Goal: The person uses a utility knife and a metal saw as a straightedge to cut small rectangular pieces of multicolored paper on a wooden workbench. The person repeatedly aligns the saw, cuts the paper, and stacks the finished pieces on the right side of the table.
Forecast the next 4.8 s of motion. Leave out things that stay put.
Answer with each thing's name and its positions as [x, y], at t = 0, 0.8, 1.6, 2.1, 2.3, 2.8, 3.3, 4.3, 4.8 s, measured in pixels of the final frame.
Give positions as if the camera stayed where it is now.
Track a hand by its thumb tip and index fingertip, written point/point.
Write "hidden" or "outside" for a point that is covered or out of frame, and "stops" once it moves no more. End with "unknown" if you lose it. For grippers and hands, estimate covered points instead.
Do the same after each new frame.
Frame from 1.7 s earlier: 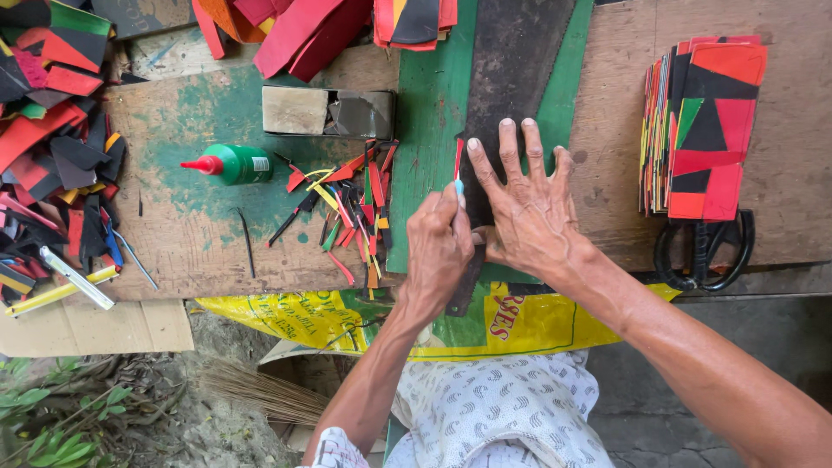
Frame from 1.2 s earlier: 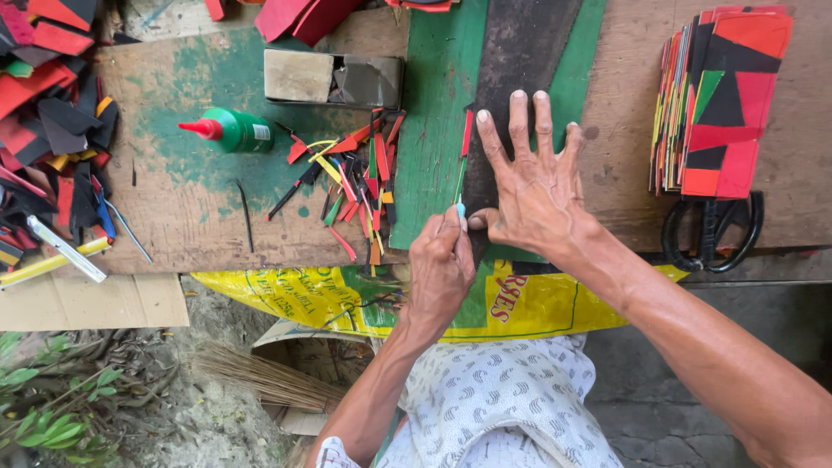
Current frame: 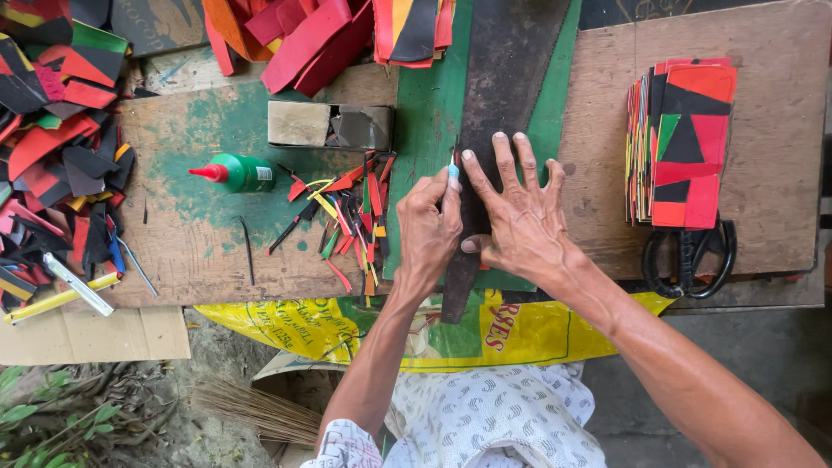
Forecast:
light blue utility knife: [454, 173] [456, 188] [449, 263] [427, 303] [443, 212] [453, 173] [455, 177] [447, 263] [442, 297]
metal saw blade: [501, 117] [498, 127] [492, 140] [490, 133] [497, 120] [499, 115] [499, 121] stops
left hand: [452, 182]/[453, 174] [455, 200]/[459, 198] [448, 279]/[450, 262] [426, 307]/[427, 289] [443, 220]/[442, 203] [454, 180]/[455, 181] [455, 191]/[457, 187] [448, 281]/[451, 265] [441, 313]/[446, 305]

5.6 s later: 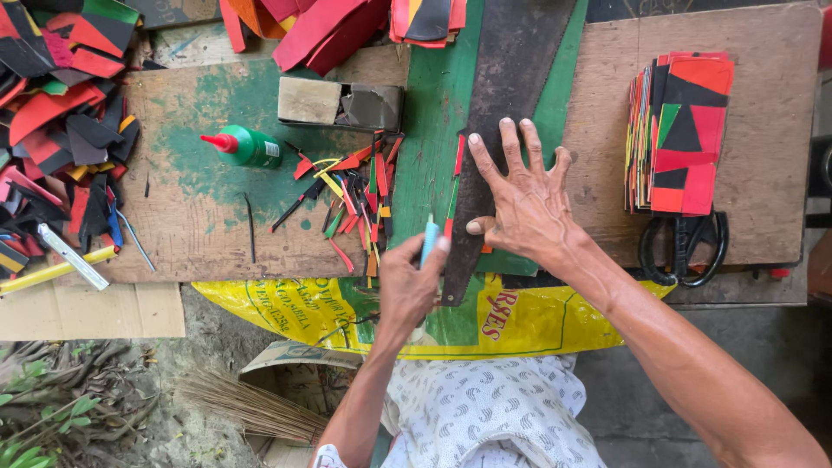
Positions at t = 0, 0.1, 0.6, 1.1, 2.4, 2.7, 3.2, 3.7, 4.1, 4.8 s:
light blue utility knife: [430, 239] [412, 218] [461, 160] [463, 156] [424, 265] [438, 235] [384, 276] [338, 275] [345, 265] [392, 253]
metal saw blade: [507, 104] [507, 102] [507, 102] [507, 103] [507, 102] [510, 102] [507, 97] [456, 121] [463, 119] [515, 51]
multicolored patchwork rectangle with orange corner: hidden hidden hidden hidden hidden hidden hidden [488, 187] [494, 196] [733, 128]
left hand: [445, 241]/[446, 244] [423, 220]/[428, 219] [464, 172]/[467, 160] [463, 169]/[465, 167] [435, 271]/[426, 255] [451, 239]/[447, 245] [402, 272]/[393, 279] [362, 266]/[355, 264] [371, 259]/[364, 257] [418, 250]/[408, 248]
right hand: [472, 234]/[472, 138] [473, 233]/[474, 137] [480, 230]/[473, 141] [479, 233]/[474, 139] [477, 230]/[475, 139] [479, 231]/[476, 138] [472, 229]/[479, 142] [503, 157]/[521, 103] [502, 177]/[530, 132] [777, 62]/outside

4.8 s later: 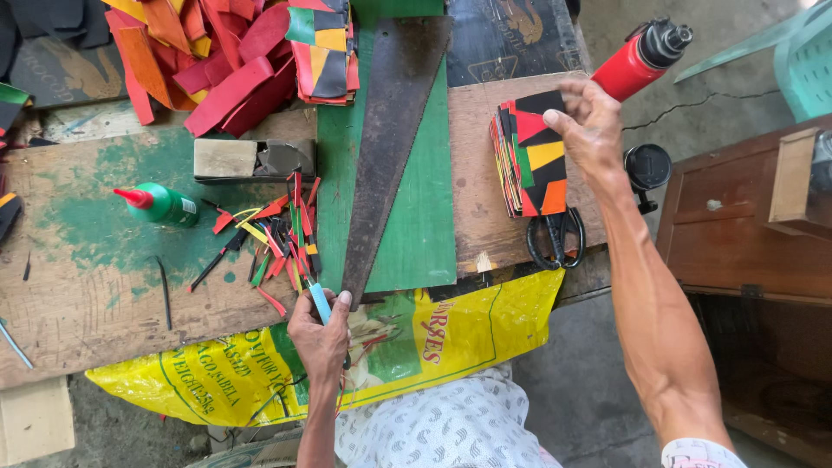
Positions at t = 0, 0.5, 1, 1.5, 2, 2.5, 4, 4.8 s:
light blue utility knife: [320, 303] [326, 298] [339, 303] [334, 301] [332, 300] [332, 298] [339, 304] [306, 292]
metal saw blade: [393, 124] [396, 116] [394, 154] [394, 137] [394, 141] [395, 136] [389, 139] [375, 144]
multicolored patchwork rectangle with yellow wedge: [322, 44] [322, 44] [322, 44] [306, 6] [319, 10] outside [350, 74] [397, 252]
multicolored patchwork rectangle with green patch: hidden hidden hidden hidden hidden [392, 65] [323, 88] [323, 88]
left hand: [345, 294]/[335, 296] [350, 288]/[340, 292] [358, 294]/[352, 301] [356, 293]/[348, 299] [354, 291]/[345, 297] [354, 289]/[345, 295] [358, 293]/[352, 303] [325, 290]/[328, 285]
right hand: [546, 113]/[562, 79] [508, 173]/[569, 95] [366, 103]/[360, 67] [334, 97]/[313, 50] [344, 83]/[316, 40] [417, 40]/[413, 14] [407, 95]/[411, 84] [412, 294]/[418, 237]

